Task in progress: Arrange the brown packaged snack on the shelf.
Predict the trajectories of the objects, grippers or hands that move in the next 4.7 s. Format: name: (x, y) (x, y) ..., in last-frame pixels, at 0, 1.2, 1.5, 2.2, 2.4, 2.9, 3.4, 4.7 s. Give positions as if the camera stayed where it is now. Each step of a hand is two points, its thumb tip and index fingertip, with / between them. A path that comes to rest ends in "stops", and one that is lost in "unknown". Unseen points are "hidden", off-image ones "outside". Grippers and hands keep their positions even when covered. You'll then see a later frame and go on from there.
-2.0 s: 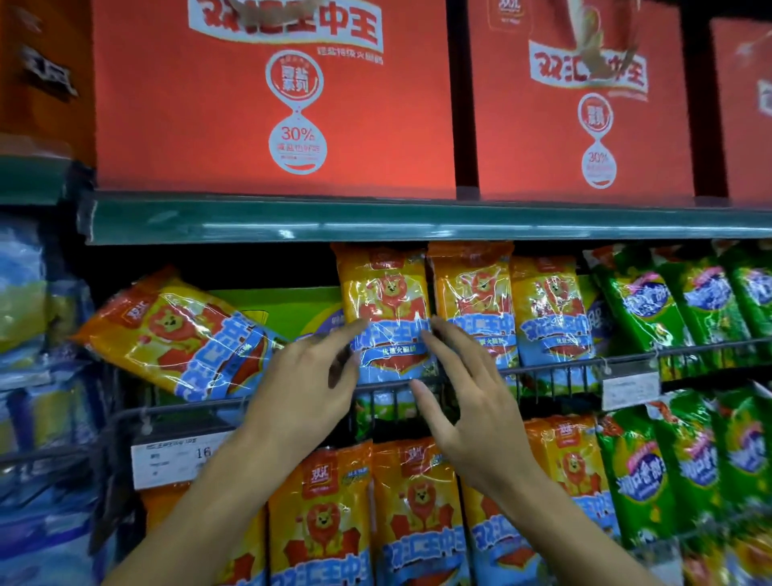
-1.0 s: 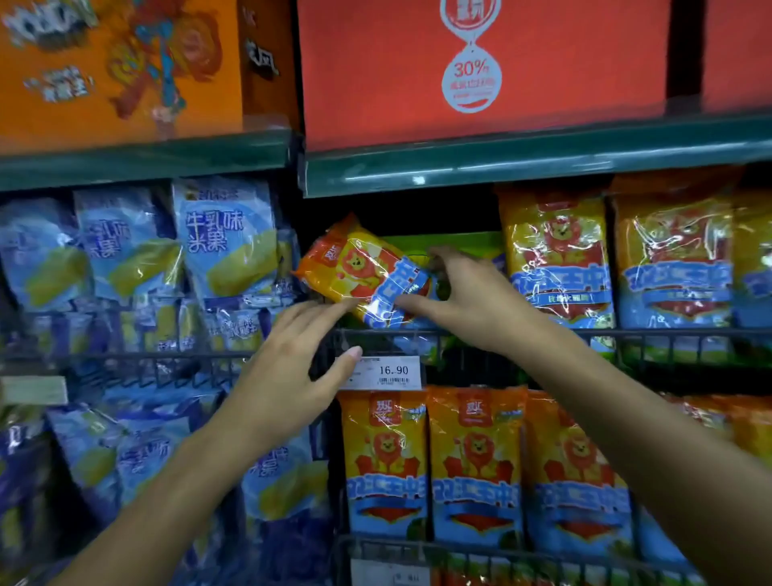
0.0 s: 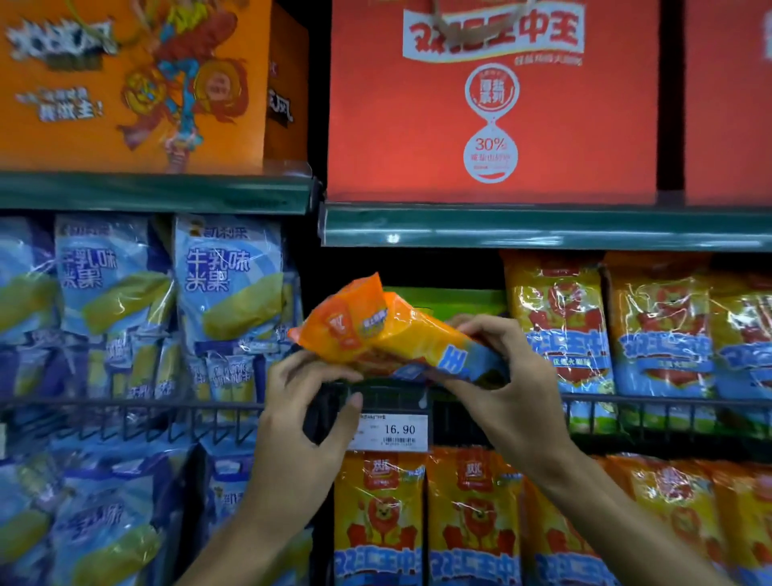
yellow and blue lion sausage pack: (398, 338) (452, 273) (431, 286) (411, 317) (413, 326) (411, 325) (403, 326) (398, 324)
left hand: (361, 400)/(362, 377) (421, 326)/(412, 285) (403, 330)/(399, 290) (386, 339)/(374, 362) (385, 344)/(370, 292) (383, 336)/(379, 271) (373, 355)/(375, 292) (506, 377)/(503, 324)
right hand: (433, 369)/(460, 321) (466, 318)/(467, 273) (446, 324)/(447, 288) (422, 343)/(428, 357) (424, 330)/(451, 374) (430, 326)/(448, 357) (426, 336)/(454, 376) (597, 338)/(598, 297)

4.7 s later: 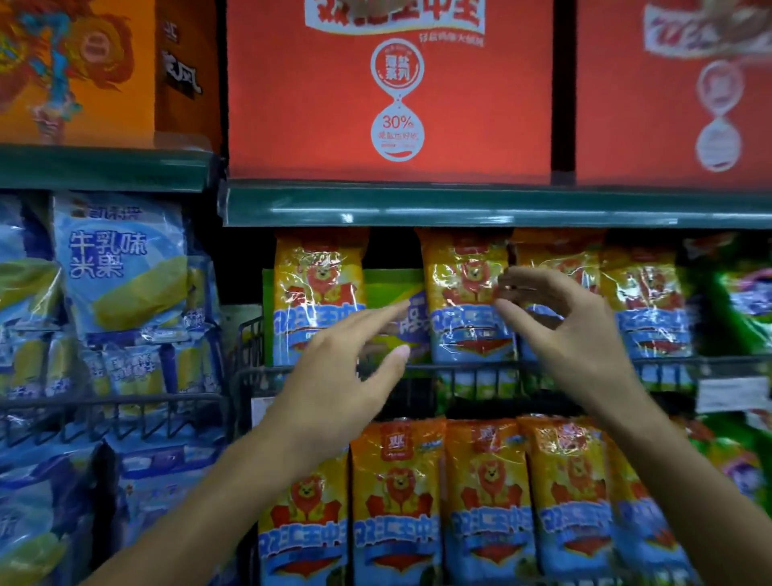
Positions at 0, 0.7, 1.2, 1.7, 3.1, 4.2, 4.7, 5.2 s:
yellow and blue lion sausage pack: (470, 309) (478, 306) (443, 293) (439, 311) (426, 315) stops
yellow and blue lion sausage pack: (557, 284) (557, 284) (557, 284) (557, 284) (557, 284) (550, 298) (539, 311) (537, 311)
left hand: (407, 350)/(408, 300) (455, 323)/(449, 298) (427, 292)/(400, 253) (422, 322)/(396, 290) (528, 337)/(513, 299) (525, 298)/(524, 271) (525, 318)/(511, 292) (564, 345)/(567, 299)
right hand: (494, 310)/(497, 272) (509, 326)/(520, 295) (473, 308)/(480, 288) (464, 337)/(474, 322) (595, 322)/(598, 283) (590, 310)/(593, 274) (580, 327)/(582, 291) (594, 337)/(585, 289)

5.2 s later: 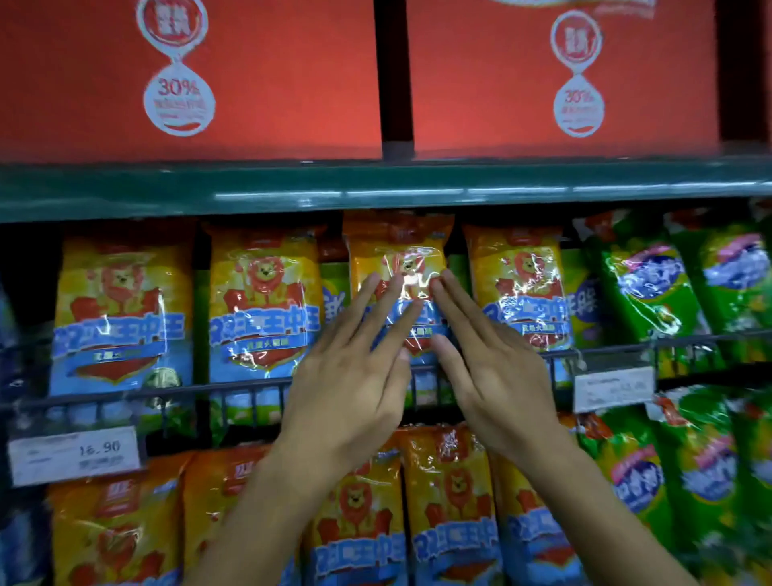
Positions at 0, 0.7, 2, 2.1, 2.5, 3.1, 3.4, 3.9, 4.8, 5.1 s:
white 12.00 price tag: (614, 388) (614, 388) (614, 388) (609, 390) (602, 391) (615, 386) (638, 383) (654, 384) stops
green corn sausage pack: (651, 288) (651, 288) (651, 288) (651, 288) (651, 288) (651, 288) (651, 288) (651, 288) (644, 278) (630, 291)
left hand: (405, 348)/(416, 293) (472, 312)/(471, 263) (540, 328)/(544, 287) (542, 330)/(542, 289) (539, 336)/(540, 299) (595, 352)/(578, 338) (604, 359)/(596, 330) (601, 357)/(593, 343) (650, 288)/(594, 258) (637, 313)/(574, 282)
right hand: (437, 336)/(436, 280) (564, 287)/(572, 274) (564, 319)/(546, 299) (594, 338)/(576, 334) (623, 353)/(601, 348) (663, 358)/(637, 326) (703, 336)/(682, 304) (709, 301)/(700, 258) (680, 279)/(668, 254) (670, 294)/(651, 271)

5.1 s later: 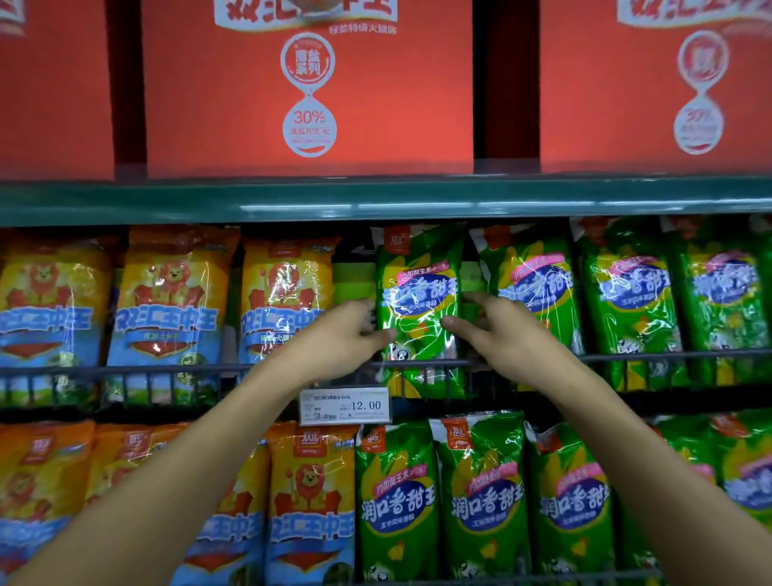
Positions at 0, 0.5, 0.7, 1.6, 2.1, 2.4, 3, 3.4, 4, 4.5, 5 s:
green corn sausage pack: (533, 300) (533, 300) (533, 300) (537, 304) (521, 300) (518, 306) stops
left hand: (399, 332)/(373, 297) (420, 345)/(431, 298) (434, 327)/(439, 298) (529, 314)/(499, 275) (509, 297)/(480, 252) (513, 314)/(484, 248) (541, 314)/(511, 256) (541, 320)/(547, 265) (627, 327)/(591, 271) (607, 322)/(579, 256) (760, 353)/(721, 301)
right hand: (442, 315)/(461, 289) (441, 338)/(433, 300) (485, 332)/(478, 305) (588, 323)/(589, 293) (558, 306)/(564, 281) (552, 322)/(561, 289) (538, 327)/(543, 273) (580, 323)/(584, 269) (664, 323)/(673, 310) (678, 335)/(676, 307) (763, 330)/outside

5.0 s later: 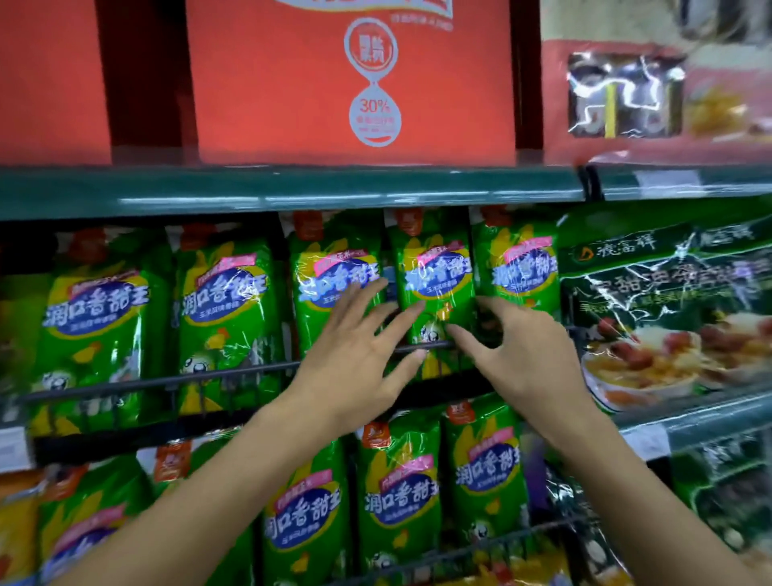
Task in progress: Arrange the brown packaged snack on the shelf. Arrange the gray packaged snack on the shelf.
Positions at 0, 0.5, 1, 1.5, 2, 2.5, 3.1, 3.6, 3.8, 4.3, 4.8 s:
left hand: (424, 347)/(420, 295) (409, 342)/(400, 296) (488, 354)/(477, 308) (529, 326)/(524, 285) (449, 343)/(443, 290) (301, 376)/(294, 322) (157, 396)/(166, 331) (170, 416)/(185, 353) (145, 478)/(147, 408) outside/(198, 556) outside/(213, 537)
right hand: (445, 322)/(476, 294) (453, 319)/(465, 294) (551, 310)/(561, 274) (528, 324)/(535, 269) (497, 332)/(503, 269) (395, 368)/(381, 317) (215, 381)/(237, 327) (245, 422)/(259, 357) (256, 467)/(266, 402) outside/(305, 537) outside/(280, 520)

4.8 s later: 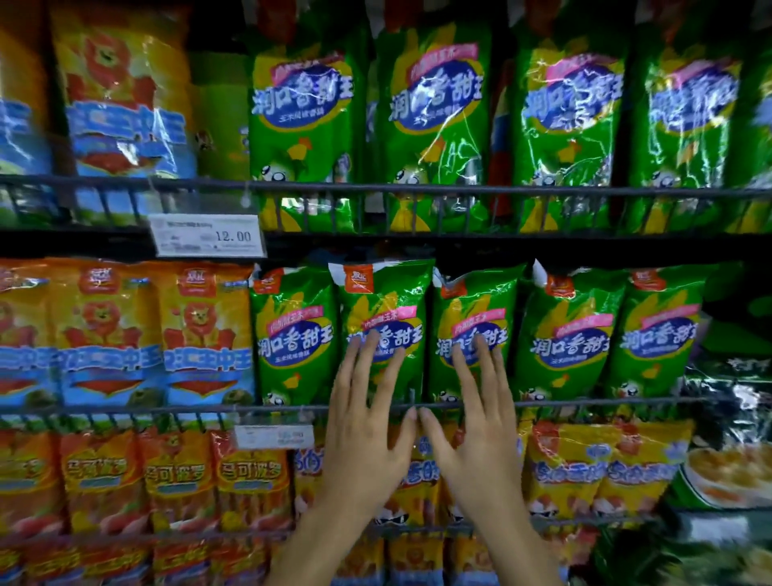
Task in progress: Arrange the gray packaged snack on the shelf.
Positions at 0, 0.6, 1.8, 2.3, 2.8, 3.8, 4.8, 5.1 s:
green corn sausage pack: (657, 338) (657, 338) (657, 338) (659, 334) (674, 317) (686, 332) stops
left hand: (414, 404)/(397, 346) (407, 368)/(391, 325) (615, 379)/(597, 335) (699, 380)/(658, 326) (702, 363)/(647, 314) (693, 386)/(675, 326) (573, 381)/(554, 337) (556, 379)/(532, 336)
right hand: (426, 404)/(463, 343) (439, 395)/(465, 337) (683, 371)/(689, 344) (684, 358)/(676, 338) (705, 339)/(699, 313) (713, 374)/(732, 332) (634, 381)/(639, 339) (584, 374)/(580, 369)

